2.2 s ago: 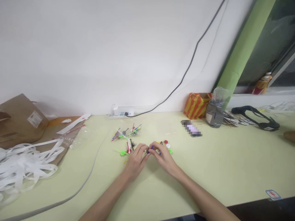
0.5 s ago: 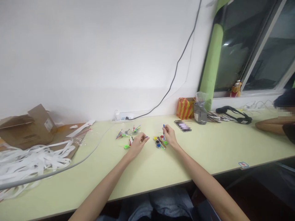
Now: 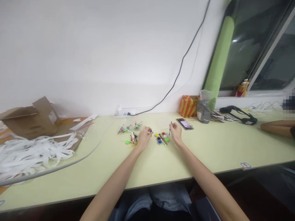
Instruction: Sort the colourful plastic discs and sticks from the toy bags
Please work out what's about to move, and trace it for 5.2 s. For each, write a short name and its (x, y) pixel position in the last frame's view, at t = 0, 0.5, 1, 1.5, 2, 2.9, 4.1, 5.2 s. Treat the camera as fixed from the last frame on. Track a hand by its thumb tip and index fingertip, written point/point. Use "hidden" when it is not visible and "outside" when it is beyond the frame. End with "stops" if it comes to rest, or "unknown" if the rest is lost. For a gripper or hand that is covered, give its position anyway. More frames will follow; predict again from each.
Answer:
blue plastic stick: (171, 128) (168, 129) (169, 129) (167, 129) (167, 129) (163, 129) (145, 146) (149, 143)
left hand: (153, 133)/(153, 133) (152, 136)/(152, 136) (151, 136)/(151, 134) (151, 134)/(152, 136) (152, 135)/(152, 136) (150, 134)/(152, 133) (143, 145)/(145, 147) (149, 141)/(151, 143)
right hand: (170, 125)/(169, 127) (168, 124)/(168, 127) (168, 125)/(168, 127) (166, 125)/(166, 128) (166, 125)/(166, 128) (161, 125)/(162, 129) (157, 125)/(160, 131) (158, 124)/(162, 130)

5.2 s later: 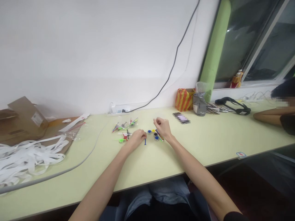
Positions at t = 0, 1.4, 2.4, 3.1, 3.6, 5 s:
yellow plastic stick: hidden (126, 146) (139, 126) (140, 132) (143, 128) (144, 139)
yellow plastic disc: hidden (126, 147) (145, 129) (139, 134) (141, 129) (135, 127)
left hand: (145, 137)/(147, 140) (130, 129)/(132, 131) (141, 126)/(141, 128) (141, 135)/(140, 135) (143, 132)/(144, 130) (136, 128)/(136, 126)
right hand: (154, 119)/(158, 126) (145, 130)/(144, 130) (142, 129)/(140, 129) (141, 130)/(142, 132) (142, 128)/(144, 129) (142, 134)/(141, 135)

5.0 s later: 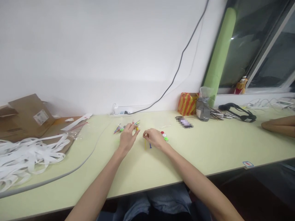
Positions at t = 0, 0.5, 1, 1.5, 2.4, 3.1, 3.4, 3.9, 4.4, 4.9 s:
yellow plastic disc: (137, 129) (140, 131) (141, 132) (144, 132) (155, 133) (154, 134) (154, 131) (154, 137) stops
left hand: (139, 130)/(139, 128) (141, 132)/(142, 131) (143, 133)/(143, 132) (146, 134)/(143, 133) (138, 133)/(142, 127) (140, 139)/(144, 141) (148, 142)/(152, 139) (146, 142)/(153, 142) (147, 140)/(153, 138) (142, 142)/(152, 135)
right hand: (144, 136)/(144, 137) (147, 140)/(146, 142) (147, 140)/(147, 141) (146, 132)/(144, 133) (152, 135)/(150, 136) (148, 140)/(145, 138) (154, 134)/(151, 132) (154, 140)/(152, 140) (156, 137)/(153, 138) (155, 137)/(152, 135)

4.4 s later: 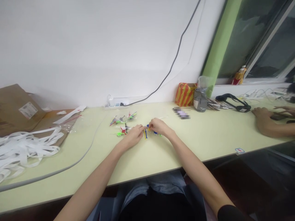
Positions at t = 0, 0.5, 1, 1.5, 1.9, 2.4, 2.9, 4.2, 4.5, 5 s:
green plastic stick: hidden hidden hidden hidden (118, 133) (108, 131) (143, 120) (138, 123) (140, 124) (143, 123)
green plastic disc: (119, 134) (119, 134) (119, 134) (119, 134) (118, 133) (111, 131) (141, 120) (140, 123) (138, 123) (141, 124)
left hand: (143, 132)/(149, 130) (138, 133)/(149, 126) (138, 134)/(149, 127) (127, 124)/(133, 119) (123, 135)/(123, 132) (114, 134)/(112, 133) (141, 122)/(143, 121) (142, 125)/(142, 122) (139, 127)/(141, 122) (144, 126)/(144, 125)
right hand: (152, 129)/(149, 129) (151, 128)/(148, 127) (152, 122)/(150, 122) (152, 122)/(150, 123) (151, 122)/(148, 124) (151, 121)/(148, 122) (143, 122)/(141, 120) (143, 124)/(142, 123) (141, 125)/(141, 125) (143, 121)/(144, 124)

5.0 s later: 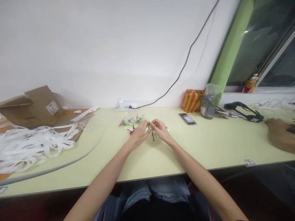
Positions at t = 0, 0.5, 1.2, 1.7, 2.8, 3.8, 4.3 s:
green plastic stick: (151, 125) (153, 124) (150, 135) stops
green plastic disc: (149, 126) (145, 122) (141, 120) (142, 121) (149, 125) hidden hidden
left hand: (151, 128)/(152, 127) (147, 125)/(148, 125) (144, 122)/(143, 122) (145, 122)/(145, 122) (151, 127)/(147, 123) (145, 130)/(149, 130) (129, 122)/(132, 121)
right hand: (151, 123)/(152, 126) (152, 122)/(154, 125) (152, 133)/(149, 134) (152, 134)/(150, 136) (152, 124)/(150, 125) (154, 132)/(155, 132) (156, 135)/(156, 135)

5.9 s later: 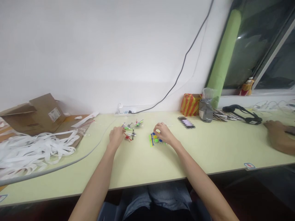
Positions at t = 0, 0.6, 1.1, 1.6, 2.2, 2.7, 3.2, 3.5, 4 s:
white plastic stick: hidden hidden (126, 130) (138, 125) (149, 127) (151, 127) (152, 129) (152, 134) (152, 139)
white plastic disc: hidden hidden (126, 131) (137, 127) (148, 127) (148, 130) (143, 129) stops
left hand: (122, 133)/(125, 132) (130, 134)/(131, 134) (128, 132)/(129, 133) (138, 127)/(140, 128) (148, 128)/(148, 124) (150, 129)/(151, 131) (145, 127)/(146, 131) (144, 128)/(144, 127) (146, 128)/(144, 128)
right hand: (155, 132)/(154, 133) (154, 133)/(153, 134) (153, 132)/(153, 134) (149, 131)/(147, 122) (148, 130)/(149, 128) (148, 131)/(150, 130) (150, 130)/(152, 133) (149, 132)/(152, 136) (151, 133)/(153, 138)

